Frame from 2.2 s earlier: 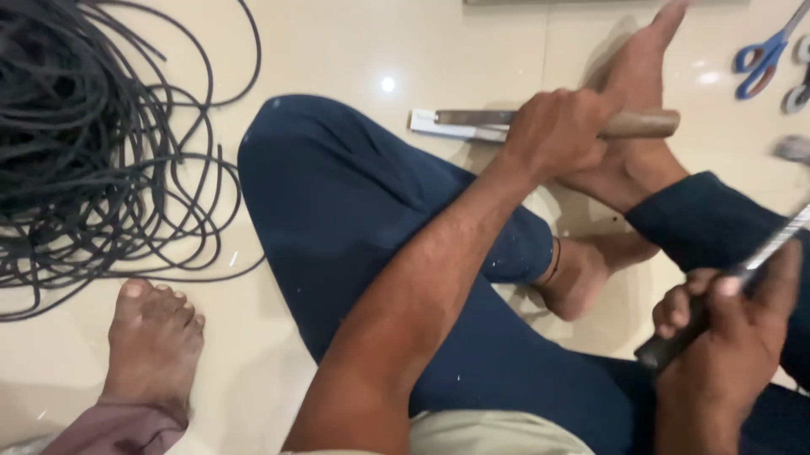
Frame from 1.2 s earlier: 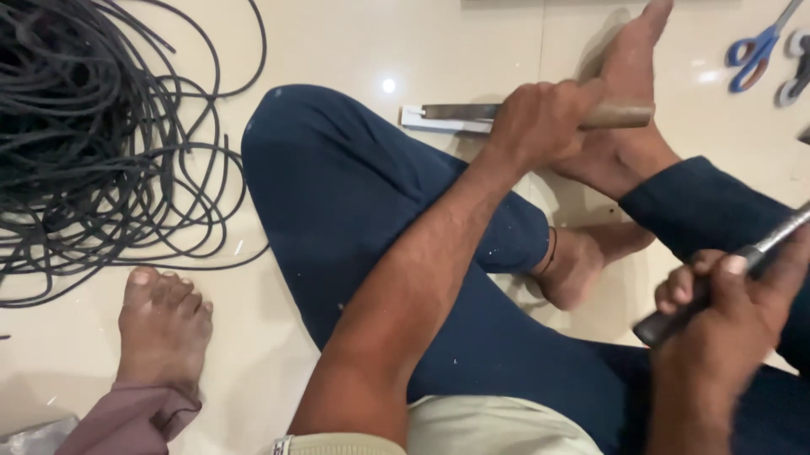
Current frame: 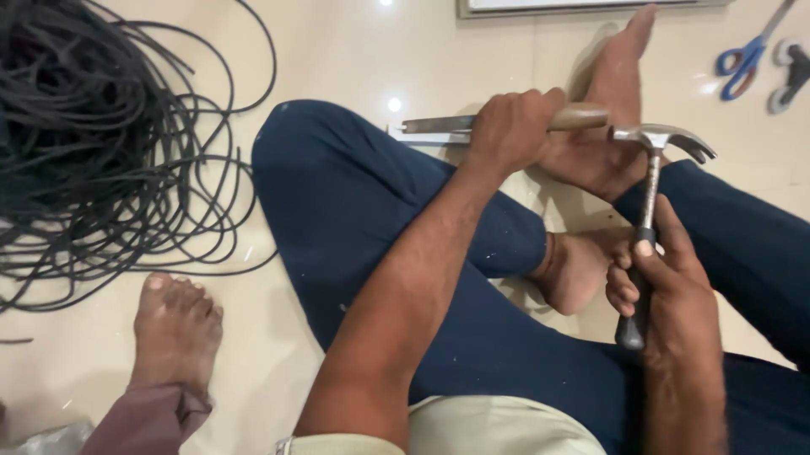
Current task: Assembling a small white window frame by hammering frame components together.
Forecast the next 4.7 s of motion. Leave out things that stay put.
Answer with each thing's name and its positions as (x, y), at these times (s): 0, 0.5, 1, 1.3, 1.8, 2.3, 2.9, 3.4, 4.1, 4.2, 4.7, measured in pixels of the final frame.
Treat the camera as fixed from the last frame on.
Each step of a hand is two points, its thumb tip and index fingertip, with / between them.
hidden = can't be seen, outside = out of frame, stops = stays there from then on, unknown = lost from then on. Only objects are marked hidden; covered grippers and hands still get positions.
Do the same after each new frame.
claw hammer with black grip: (647, 225) (684, 228) (716, 248) (720, 242) (703, 219) (696, 171) (739, 175) (734, 191) (709, 184) (713, 188) (724, 184)
chisel with wooden handle: (506, 123) (509, 118) (493, 124) (474, 127) (487, 104) (563, 68) (559, 89) (566, 91) (563, 99) (540, 83) (572, 103)
left hand: (553, 127)/(549, 113) (559, 124)/(552, 113) (513, 120)/(526, 100) (485, 135)/(497, 96) (499, 114)/(512, 67) (599, 77)/(598, 45) (591, 90)/(595, 72) (597, 90)/(595, 77) (594, 100)/(584, 84) (578, 85)/(578, 75) (609, 109)/(612, 79)
right hand: (637, 250)/(660, 196) (657, 252)/(688, 204) (701, 273)/(729, 224) (703, 267)/(734, 214) (689, 249)/(717, 191) (685, 202)/(715, 158) (736, 189)/(709, 211) (750, 191)/(734, 190) (712, 193)/(710, 189) (706, 213)/(715, 180) (716, 202)/(741, 163)

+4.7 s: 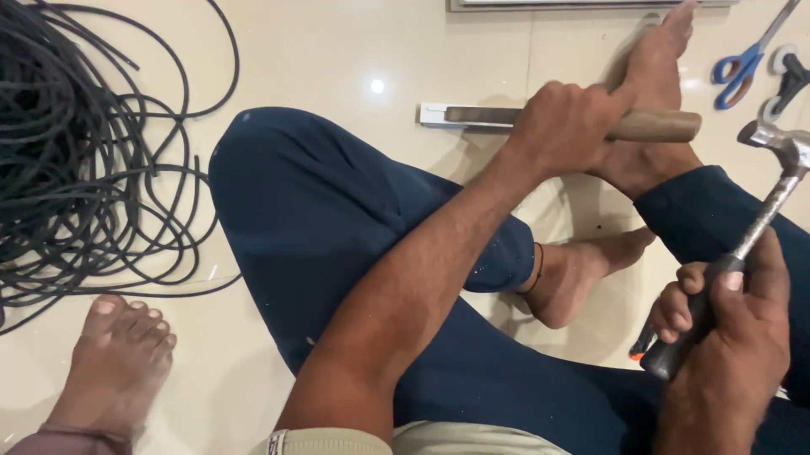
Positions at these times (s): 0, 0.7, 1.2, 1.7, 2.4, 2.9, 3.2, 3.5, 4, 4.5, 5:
claw hammer with black grip: (743, 248) (760, 249) (758, 331) (736, 256) (716, 229) (716, 250) (686, 231) (682, 232) (727, 242) (740, 261) (673, 230)
chisel with wooden handle: (572, 120) (584, 112) (581, 107) (585, 108) (570, 102) (548, 113) (541, 103) (540, 101) (538, 107) (538, 108) (526, 106)
left hand: (612, 131)/(620, 98) (640, 111)/(666, 69) (635, 123)/(633, 90) (645, 108)/(664, 58) (637, 115)/(632, 77) (605, 115)/(592, 104) (615, 114)/(603, 88) (614, 116)/(596, 83) (608, 115)/(592, 94) (592, 109)/(591, 91) (581, 109)/(579, 96)
right hand: (734, 271)/(763, 223) (745, 273)/(786, 228) (771, 320)/(732, 324) (667, 214)/(659, 206) (720, 273)/(731, 231) (699, 270)/(718, 233) (722, 283)/(682, 283) (655, 261)/(661, 209) (708, 255)/(762, 206) (713, 268)/(752, 248) (675, 256)/(699, 212)

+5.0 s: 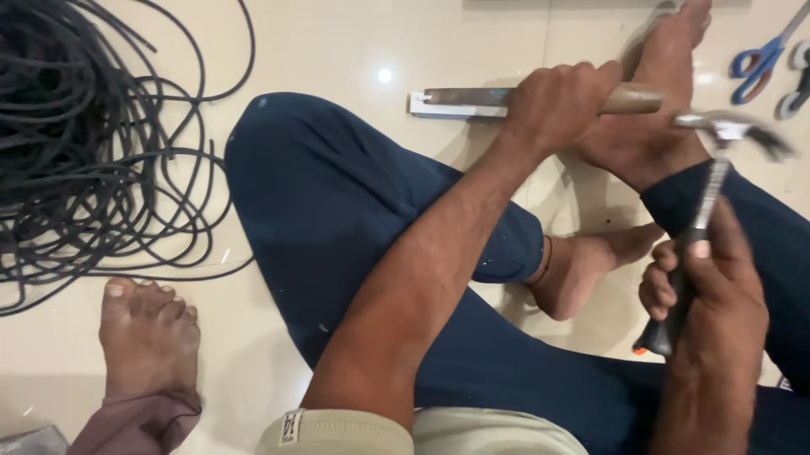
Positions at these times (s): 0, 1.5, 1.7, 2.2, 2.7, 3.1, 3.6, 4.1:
claw hammer with black grip: (700, 222) (746, 209) (658, 215) (743, 187) (766, 228) (763, 222) (750, 220) (752, 222)
chisel with wooden handle: (544, 97) (532, 92) (535, 98) (526, 80) (542, 94) (479, 117) (484, 101) (500, 106)
left hand: (601, 99)/(600, 86) (576, 80)/(577, 83) (577, 79)/(581, 79) (565, 70)/(569, 71) (586, 88)/(596, 67) (517, 111)/(529, 101) (520, 96)/(537, 78) (533, 85)/(549, 62)
right hand: (702, 249)/(728, 204) (689, 227)/(730, 179) (643, 241)/(677, 183) (690, 211)/(728, 166) (748, 236)/(782, 206) (733, 247)/(798, 191) (727, 245)/(777, 194) (730, 243)/(779, 193)

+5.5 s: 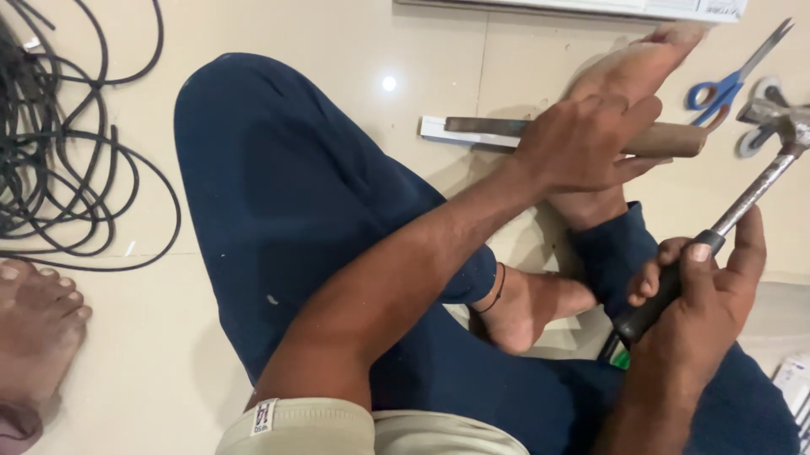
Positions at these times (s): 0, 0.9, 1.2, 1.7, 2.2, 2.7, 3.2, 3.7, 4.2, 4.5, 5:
claw hammer with black grip: (726, 224) (752, 251) (741, 333) (696, 276) (761, 266) (788, 270) (762, 267) (740, 299) (733, 332) (732, 338) (698, 247)
chisel with wooden handle: (575, 133) (580, 122) (587, 123) (579, 124) (562, 123) (558, 109) (565, 122) (552, 128) (551, 125) (554, 127) (563, 125)
left hand: (658, 163)/(658, 107) (666, 146)/(657, 90) (645, 118)/(656, 92) (625, 106)/(644, 98) (615, 106)/(635, 91) (608, 103)/(620, 88) (607, 121)/(622, 103) (622, 144)/(645, 94) (625, 112)/(637, 95) (628, 118)/(639, 100) (638, 127)/(651, 100)
right hand: (696, 240)/(751, 205) (738, 267)/(791, 240) (770, 316)/(751, 314) (690, 273)/(740, 240) (719, 271)/(776, 238) (743, 270)/(796, 239) (742, 281)/(756, 270) (761, 295)/(716, 310) (761, 318)/(735, 321) (761, 321)/(735, 320) (689, 280)/(731, 256)

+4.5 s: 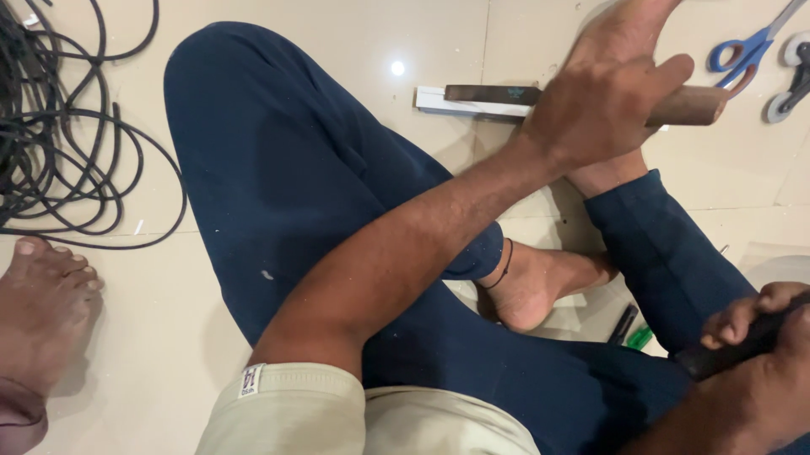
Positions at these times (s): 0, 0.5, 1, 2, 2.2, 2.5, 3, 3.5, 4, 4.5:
claw hammer with black grip: (762, 339) (734, 238) (762, 259) (769, 252) (760, 245) (743, 297) (712, 229) (744, 241) (696, 216) (722, 231)
chisel with wooden handle: (585, 100) (594, 97) (573, 96) (576, 107) (570, 100) (571, 106) (570, 109) (554, 107) (550, 103) (565, 110)
left hand: (670, 91)/(685, 71) (680, 102)/(698, 70) (658, 80)/(677, 63) (654, 87)/(671, 71) (649, 92)/(657, 82) (648, 88)/(666, 76) (642, 113)/(649, 92) (633, 97)/(635, 86) (616, 93)/(611, 85) (638, 100)/(645, 93)
right hand: (799, 324)/(768, 321) (719, 273)/(771, 250) (717, 256)/(799, 219) (762, 266)/(736, 275) (761, 275)/(731, 282) (742, 289)/(730, 283) (698, 263)/(767, 228) (700, 258)/(759, 225) (676, 245)/(732, 194) (689, 252)/(741, 216)

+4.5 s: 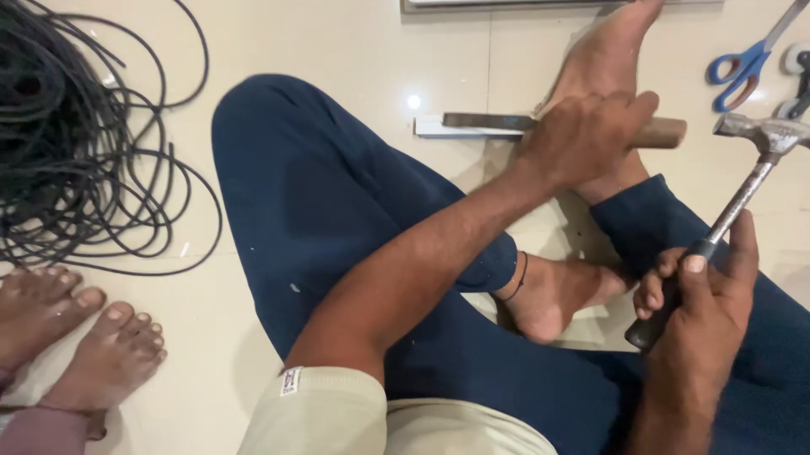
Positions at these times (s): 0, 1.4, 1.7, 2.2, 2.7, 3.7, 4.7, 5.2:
claw hammer with black grip: (719, 230) (712, 224) (704, 229) (764, 240) (775, 250) (735, 257) (738, 236) (748, 244)
chisel with wooden handle: (563, 126) (564, 118) (560, 123) (560, 113) (547, 122) (558, 121) (530, 105) (557, 124)
left hand: (630, 115)/(636, 108) (647, 108)/(656, 91) (639, 106)/(646, 89) (633, 109)/(640, 85) (634, 100)/(638, 76) (630, 111)/(636, 92) (611, 90)/(603, 76) (627, 109)/(640, 97)
right hand: (689, 252)/(737, 216) (708, 259)/(776, 226) (702, 256)/(766, 214) (711, 250)/(774, 198) (750, 260)/outside (705, 260)/(782, 226) (690, 263)/(748, 224) (716, 267)/(783, 230)

